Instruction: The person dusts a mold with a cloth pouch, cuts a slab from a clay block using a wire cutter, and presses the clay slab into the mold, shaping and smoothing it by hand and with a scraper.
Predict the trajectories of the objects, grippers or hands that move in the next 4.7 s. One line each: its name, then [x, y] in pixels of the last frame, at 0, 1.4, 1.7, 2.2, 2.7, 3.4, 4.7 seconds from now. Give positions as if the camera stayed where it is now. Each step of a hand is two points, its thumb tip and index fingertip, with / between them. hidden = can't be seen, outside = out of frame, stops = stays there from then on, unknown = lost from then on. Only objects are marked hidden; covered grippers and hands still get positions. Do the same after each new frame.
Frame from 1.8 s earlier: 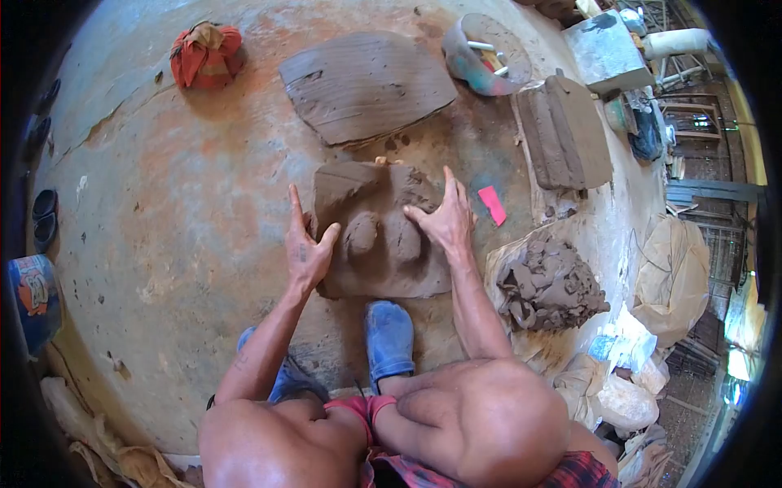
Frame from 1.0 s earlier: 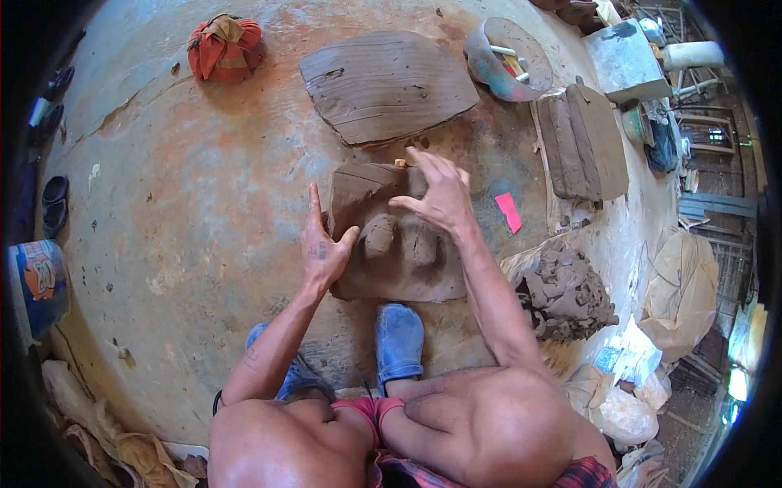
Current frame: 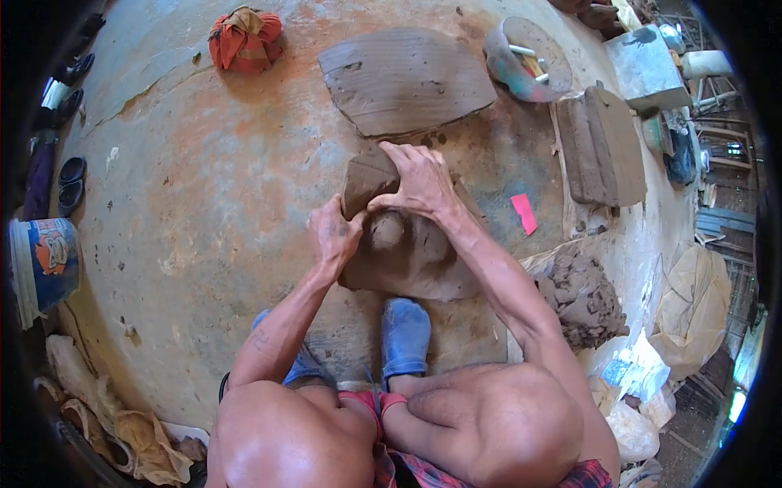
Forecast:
left hand: [364, 213]/[347, 205] [353, 254]/[327, 243] [359, 261]/[326, 246] [355, 287]/[340, 254] [330, 276]/[333, 239] [323, 236]/[330, 230] [325, 238]/[333, 237]
right hand: [373, 202]/[386, 146] [356, 233]/[338, 197] [351, 235]/[329, 218] [351, 265]/[323, 242] [361, 228]/[341, 189] [402, 195]/[425, 147] [428, 186]/[436, 173]

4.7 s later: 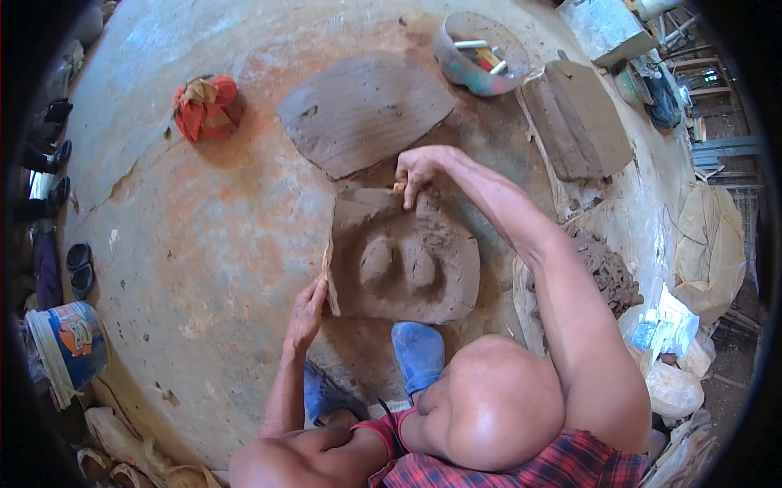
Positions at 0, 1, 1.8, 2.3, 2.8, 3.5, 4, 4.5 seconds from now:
red plastic scraper: hidden hidden [511, 207] [504, 206] [411, 238] [394, 261] [527, 290] [453, 235]
left hand: [323, 281]/[332, 277] [321, 279]/[334, 273] [336, 295]/[343, 287] [202, 223]/[198, 186] [389, 296]/[370, 228] [392, 288]/[367, 224] [522, 296]/[529, 244] [442, 285]/[410, 224]
right hand: [409, 208]/[414, 193] [420, 175]/[429, 172] [516, 214]/[517, 197] [511, 221]/[501, 210] [426, 240]/[417, 227] [409, 254]/[404, 250] [531, 276]/[521, 265] [470, 232]/[458, 221]

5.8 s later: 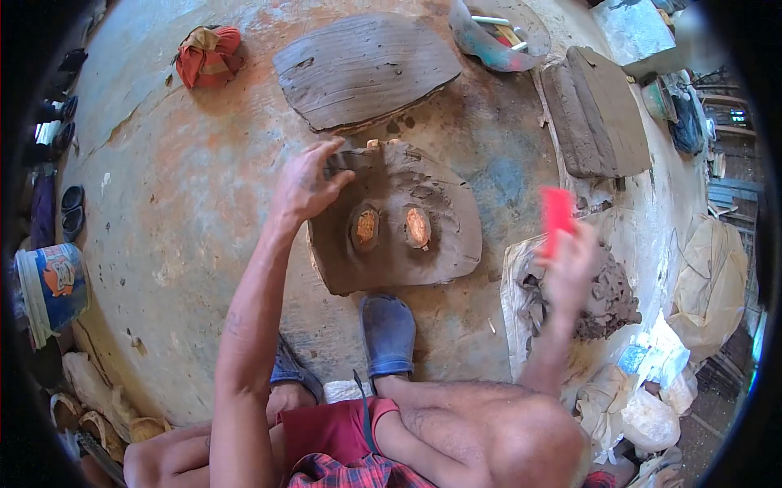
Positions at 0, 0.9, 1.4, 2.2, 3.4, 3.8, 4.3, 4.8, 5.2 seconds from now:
terracotta mold lined with clay slab: [393, 220] [389, 221] [385, 218] [385, 223] [403, 225] [448, 238] [458, 243] [467, 244] [469, 245]
red plastic scraper: [557, 220] [387, 176] [357, 196] [348, 268] [588, 298] [531, 255] [512, 217] [487, 214] [450, 222]
left hand: [347, 175]/[340, 140] [365, 171]/[367, 144] [359, 171]/[356, 149] [311, 150]/[298, 126] [335, 206]/[336, 209] [407, 278]/[399, 273] [413, 297]/[405, 300] [399, 253]/[400, 249] [394, 240]/[397, 245]
right hand: [561, 231]/[565, 221] [391, 186]/[388, 166] [365, 199]/[359, 184] [362, 266]/[346, 253] [591, 307]/[593, 306] [533, 260]/[533, 261] [515, 216]/[513, 215] [491, 206]/[490, 204] [458, 218]/[458, 213]

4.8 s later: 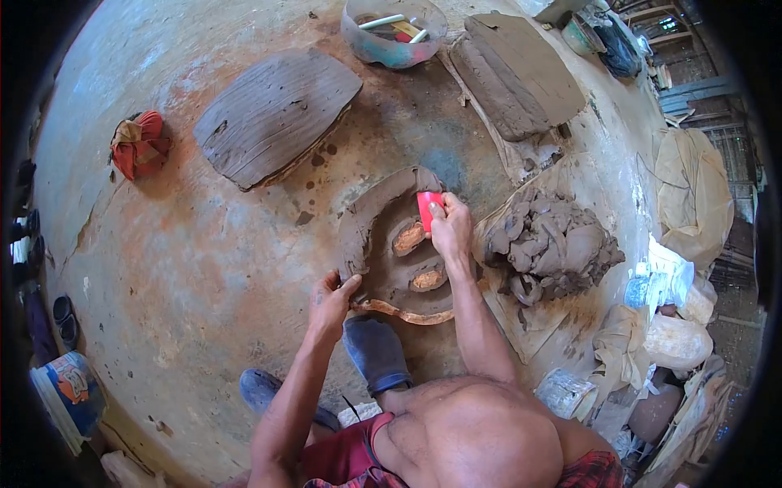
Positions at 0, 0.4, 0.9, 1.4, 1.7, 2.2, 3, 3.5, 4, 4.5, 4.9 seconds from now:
terracotta mold lined with clay slab: [413, 249] [403, 253] [393, 279] [393, 279] [393, 279] [412, 255] [393, 229] [375, 229] [362, 221] [359, 221] [372, 226]
red plastic scraper: [430, 211] [395, 232] [356, 299] [373, 239] [554, 168] [524, 224] [477, 230] [439, 285] [435, 274] [455, 245] [457, 231]
curved clay offcut: hidden [375, 200] [374, 203] [409, 194] [593, 156] [582, 242] stops
left hand: [357, 276]/[359, 271] [348, 265]/[353, 269] [337, 262]/[341, 266] [393, 161]/[380, 167] [551, 157]/[512, 117] [359, 294]/[354, 279] [332, 173]/[336, 159] [300, 215]/[302, 207] [411, 269]/[389, 194] [400, 260]/[394, 197] [298, 202]/[284, 190]
right hand: [431, 202]/[430, 200] [401, 225]/[400, 220] [365, 297]/[369, 297] [397, 225]/[396, 219] [550, 178]/[553, 176] [528, 229]/[531, 224] [479, 228]/[475, 238] [442, 283]/[438, 288] [440, 274]/[434, 278] [460, 246]/[456, 239] [442, 190]/[463, 167]

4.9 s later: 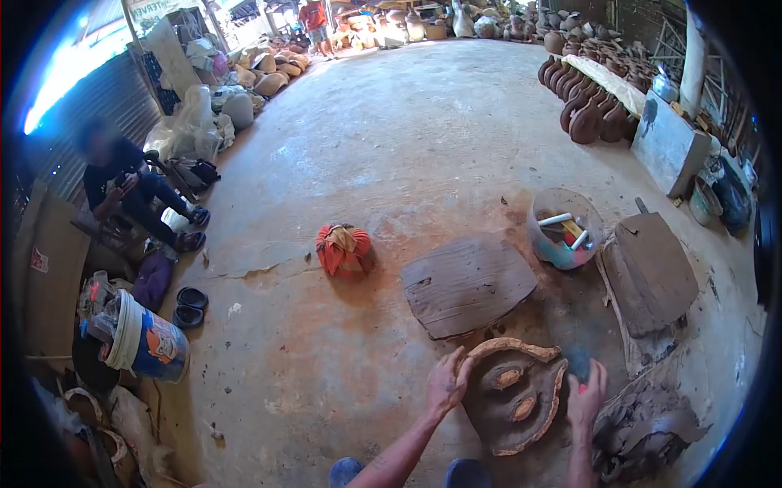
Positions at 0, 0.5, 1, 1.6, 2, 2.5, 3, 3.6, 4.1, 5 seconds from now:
left hand: [469, 361]/[460, 348] [465, 355]/[466, 346] [474, 356]/[471, 342] [495, 392]/[478, 340] [497, 392]/[479, 342] [507, 392]/[480, 343] [506, 395]/[475, 345] [502, 399]/[469, 355] [465, 387]/[441, 378] [456, 375]/[451, 383]
right hand: [572, 377]/[592, 361] [523, 388]/[530, 338] [517, 389]/[533, 342] [508, 393]/[533, 339] [509, 393]/[531, 341] [584, 385]/[600, 366] [523, 360]/[553, 348] [513, 353]/[548, 338] [663, 417]/[691, 420] [664, 421]/[676, 421]

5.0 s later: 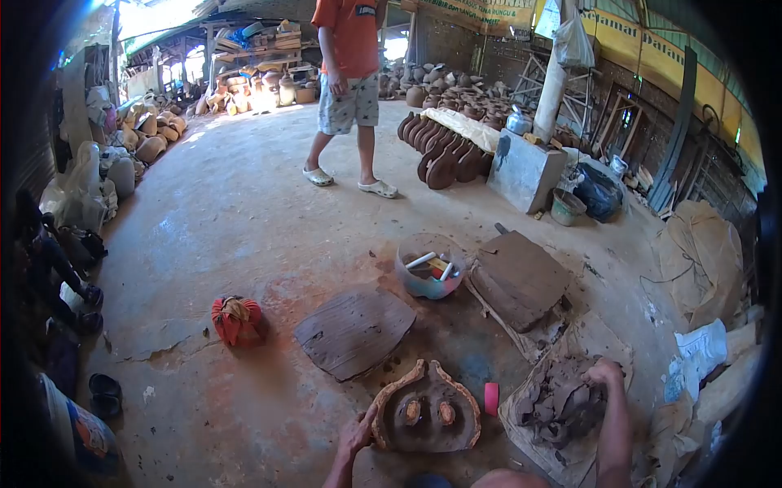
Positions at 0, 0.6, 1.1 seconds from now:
terracotta mold lined with clay slab: [425, 411] [440, 405] [440, 405]
left hand: [372, 407]/[370, 417] [457, 361]/[456, 351] [434, 380]/[446, 343]
right hand: [583, 379]/[596, 374] [493, 406]/[502, 381] [464, 398]/[463, 344]

